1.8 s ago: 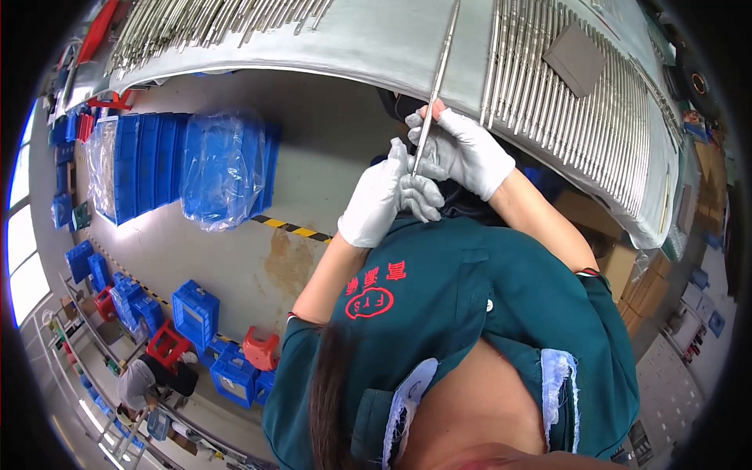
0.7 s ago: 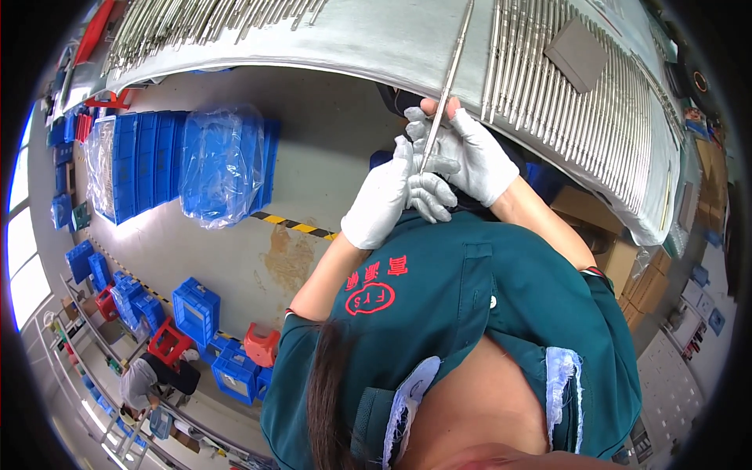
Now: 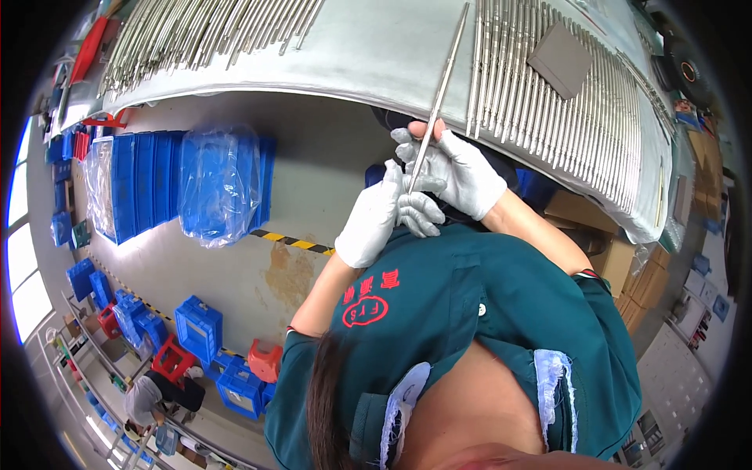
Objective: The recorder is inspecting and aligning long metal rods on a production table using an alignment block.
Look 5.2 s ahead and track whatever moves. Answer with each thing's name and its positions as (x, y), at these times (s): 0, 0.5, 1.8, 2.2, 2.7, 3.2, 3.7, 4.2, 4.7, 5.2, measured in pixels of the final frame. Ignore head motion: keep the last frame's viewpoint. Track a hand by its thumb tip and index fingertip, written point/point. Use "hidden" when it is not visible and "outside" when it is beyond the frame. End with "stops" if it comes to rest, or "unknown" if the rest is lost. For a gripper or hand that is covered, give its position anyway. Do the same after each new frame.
long metal rod: (441, 93) (448, 89) (427, 92) (433, 92) (438, 90) (447, 78) (437, 80) (442, 84) (444, 83) (448, 80)
left hand: (386, 154)/(433, 190) (401, 163)/(434, 190) (387, 142)/(432, 163) (381, 140)/(436, 164) (383, 143)/(436, 163) (409, 151)/(441, 176) (425, 172)/(437, 190) (426, 176)/(436, 194) (428, 178)/(440, 197) (422, 174)/(437, 198)
right hand: (443, 122)/(414, 131) (441, 132)/(415, 143) (434, 114)/(407, 128) (441, 114)/(413, 127) (444, 115)/(417, 127) (437, 118)/(406, 125) (441, 126)/(423, 140) stops

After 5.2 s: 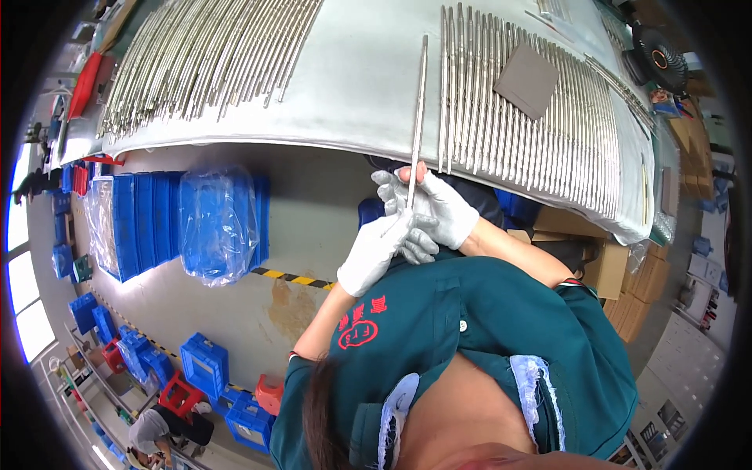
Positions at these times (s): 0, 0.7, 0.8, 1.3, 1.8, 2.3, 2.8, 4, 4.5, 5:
long metal rod: (418, 120) (423, 119) (426, 121) (425, 123) (426, 85) (432, 73) stops
flat gray block: (525, 80) (525, 80) (525, 80) (525, 80) (525, 80) (525, 80) (525, 80) (678, 200) stops
left hand: (405, 210)/(423, 230) (406, 215)/(422, 224) (406, 215)/(422, 225) (410, 216)/(421, 227) (404, 161)/(406, 186) (383, 100)/(368, 100) (386, 106)/(385, 85) (434, 188)/(427, 106) (437, 179)/(423, 106) (425, 174)/(409, 100)
right hand: (422, 160)/(405, 179) (423, 168)/(402, 181) (422, 170)/(402, 182) (420, 170)/(402, 180) (430, 189)/(390, 192) (536, 232)/(515, 178) (522, 135)/(542, 72) (662, 199)/(683, 206) (670, 200)/(694, 202) (627, 209)/(645, 184)

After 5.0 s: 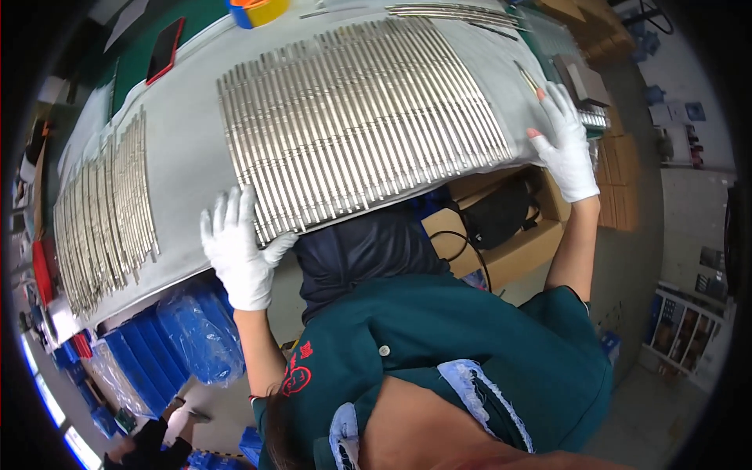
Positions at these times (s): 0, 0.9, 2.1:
right hand: (532, 127)/(536, 88) (487, 160)/(488, 119) (437, 181)/(430, 121)

